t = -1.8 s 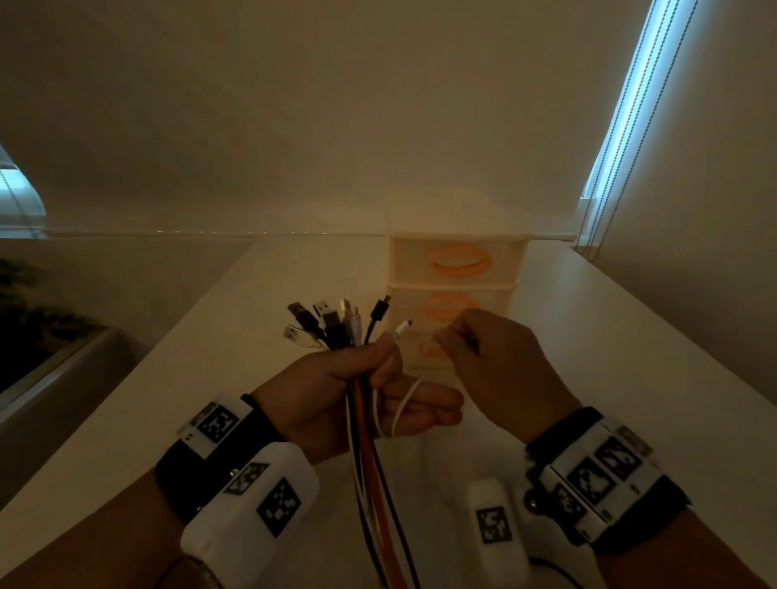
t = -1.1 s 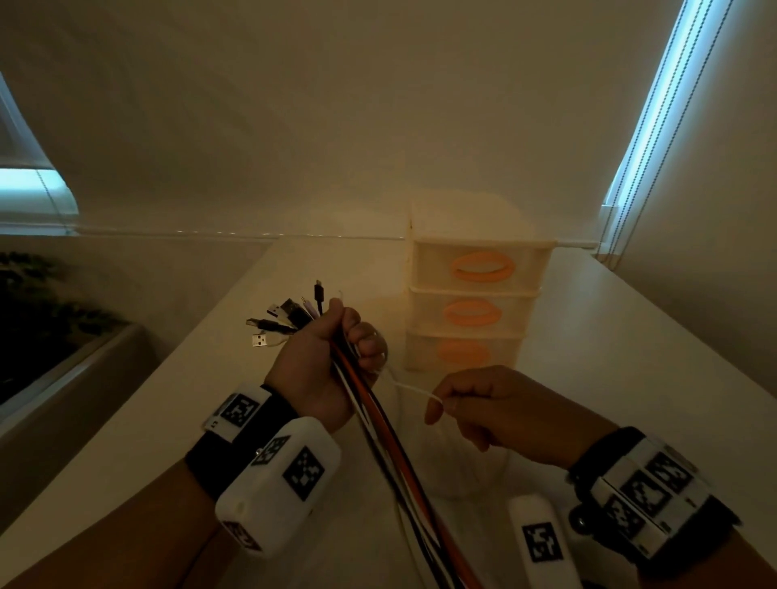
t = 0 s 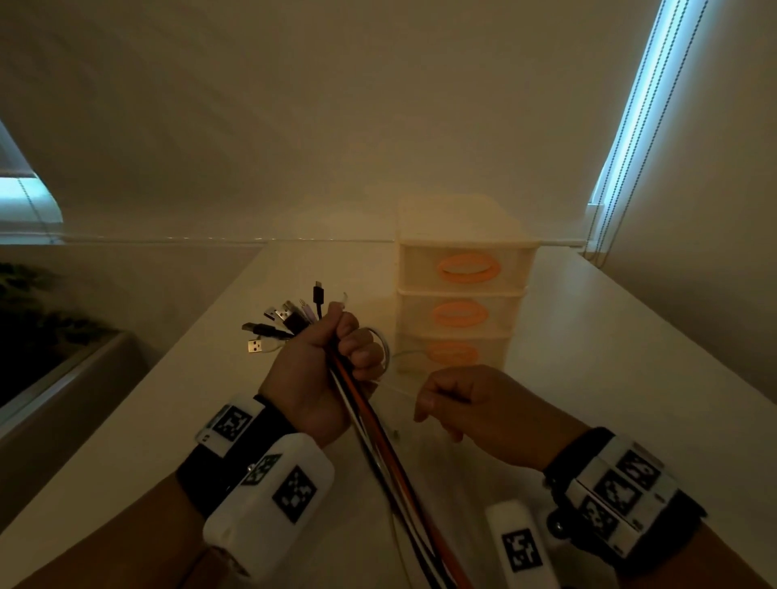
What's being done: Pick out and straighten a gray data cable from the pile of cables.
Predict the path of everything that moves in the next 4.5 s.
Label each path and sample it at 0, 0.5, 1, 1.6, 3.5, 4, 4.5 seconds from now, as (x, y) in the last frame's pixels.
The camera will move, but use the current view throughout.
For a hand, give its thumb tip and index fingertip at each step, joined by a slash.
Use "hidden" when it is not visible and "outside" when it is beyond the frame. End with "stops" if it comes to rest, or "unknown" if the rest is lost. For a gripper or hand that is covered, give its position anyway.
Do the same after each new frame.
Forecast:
bundle of multicolored data cables: (361, 413) (336, 409) (361, 417) (344, 413) (357, 411) hidden hidden
light gray data cable: (398, 389) (404, 403) (378, 362) (392, 400) (377, 360) hidden hidden
left hand: (342, 301)/(342, 335) (328, 292)/(320, 322) (350, 302)/(362, 340) (328, 294)/(323, 328) (364, 308)/(357, 350) unknown
right hand: (421, 394)/(423, 422) (446, 413)/(453, 444) (402, 372)/(394, 385) (433, 413)/(431, 437) (503, 353)/(501, 381) unknown

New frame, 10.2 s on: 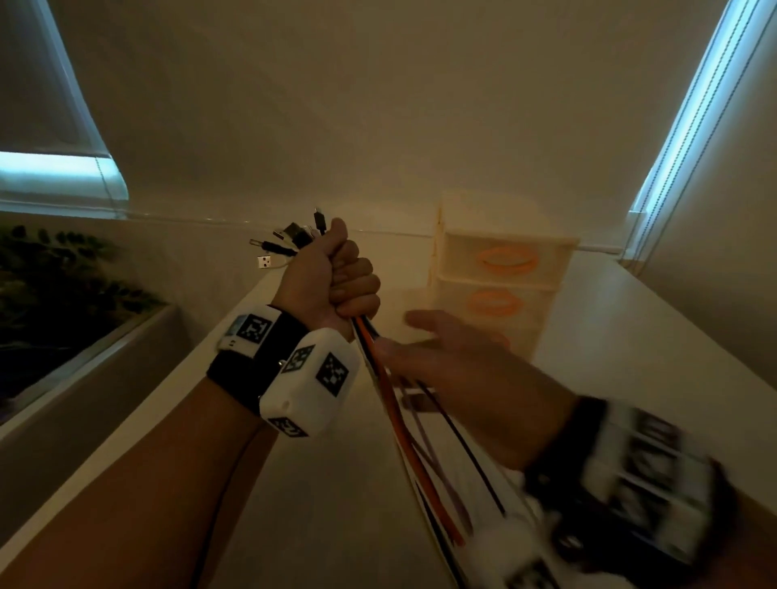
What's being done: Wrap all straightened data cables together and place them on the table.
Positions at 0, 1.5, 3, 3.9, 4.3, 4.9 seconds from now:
bundle of multicolored data cables: hidden (596, 379) (476, 333) (509, 365) (527, 352) (555, 343)

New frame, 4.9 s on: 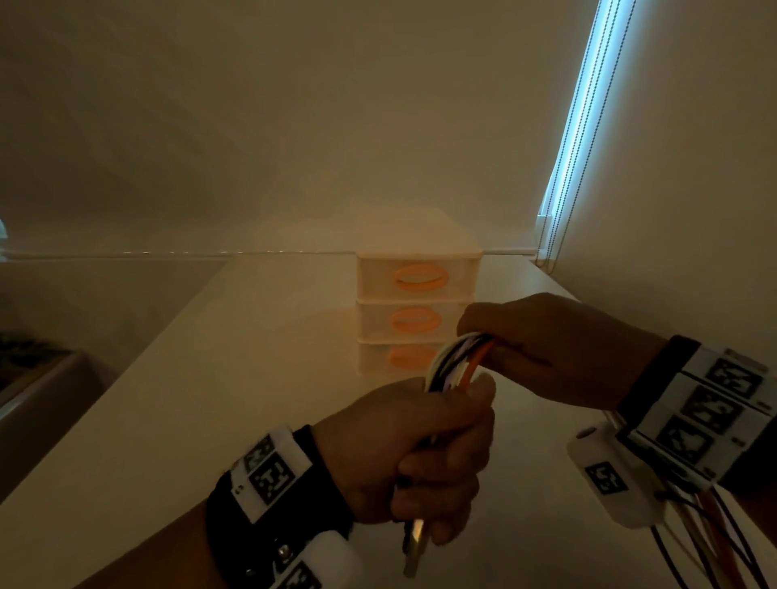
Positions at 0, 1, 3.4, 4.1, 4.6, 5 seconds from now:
bundle of multicolored data cables: (452, 364) (416, 387) (435, 380) (424, 403) (427, 356) (393, 337)
left hand: (498, 383)/(471, 457) (465, 315)/(444, 389) (455, 322)/(478, 420) (496, 394)/(485, 433) (487, 368)/(456, 412) (423, 254)/(471, 242)
right hand: (467, 344)/(461, 346) (450, 342)/(439, 349) (426, 373)/(439, 311) (406, 278)/(426, 338) (422, 269)/(426, 332) (432, 321)/(430, 355)

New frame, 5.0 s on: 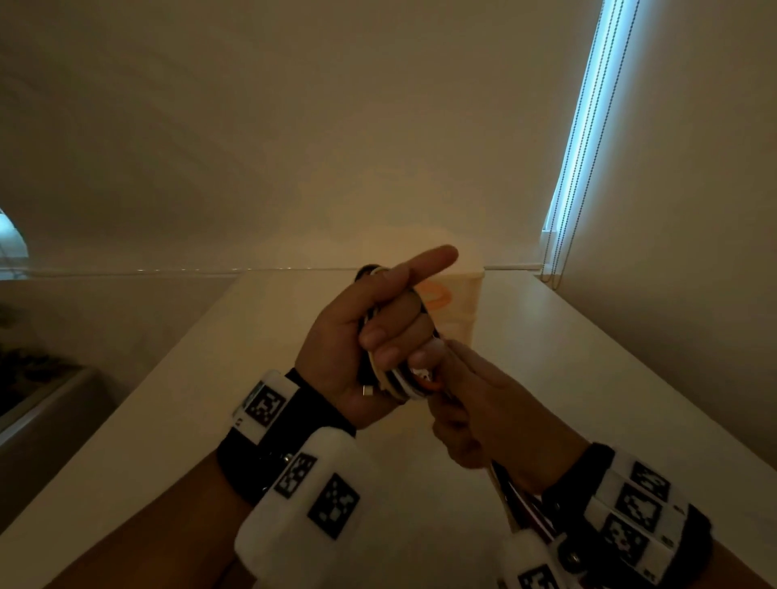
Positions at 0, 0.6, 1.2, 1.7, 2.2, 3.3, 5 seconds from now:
bundle of multicolored data cables: (395, 358) (399, 339) (394, 333) (450, 390) (429, 365) (367, 330) (402, 328)
left hand: (422, 279)/(470, 267) (401, 252)/(424, 230) (441, 330)/(414, 357) (497, 344)/(500, 424) (489, 350)/(497, 392) (384, 259)/(378, 292) (477, 412)/(447, 375)
right hand: (432, 342)/(431, 375) (408, 384)/(415, 422) (436, 431)/(445, 466) (429, 356)/(450, 348) (424, 241)/(441, 314) (419, 286)/(406, 326) (448, 398)/(449, 419)

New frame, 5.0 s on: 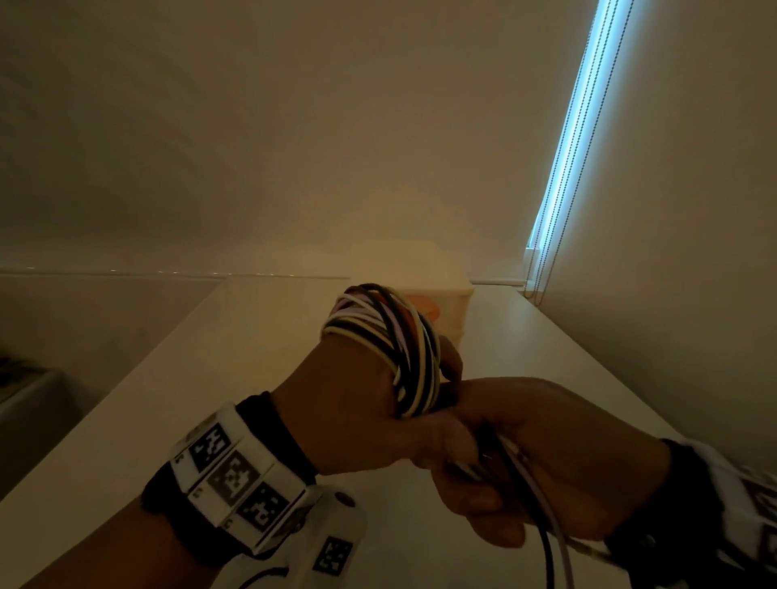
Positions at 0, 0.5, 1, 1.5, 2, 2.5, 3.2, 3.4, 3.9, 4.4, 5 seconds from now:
bundle of multicolored data cables: (395, 346) (395, 349) (395, 351) (399, 409) (404, 424) (423, 414) (347, 342) (361, 340) (363, 333) (354, 336) (356, 334)

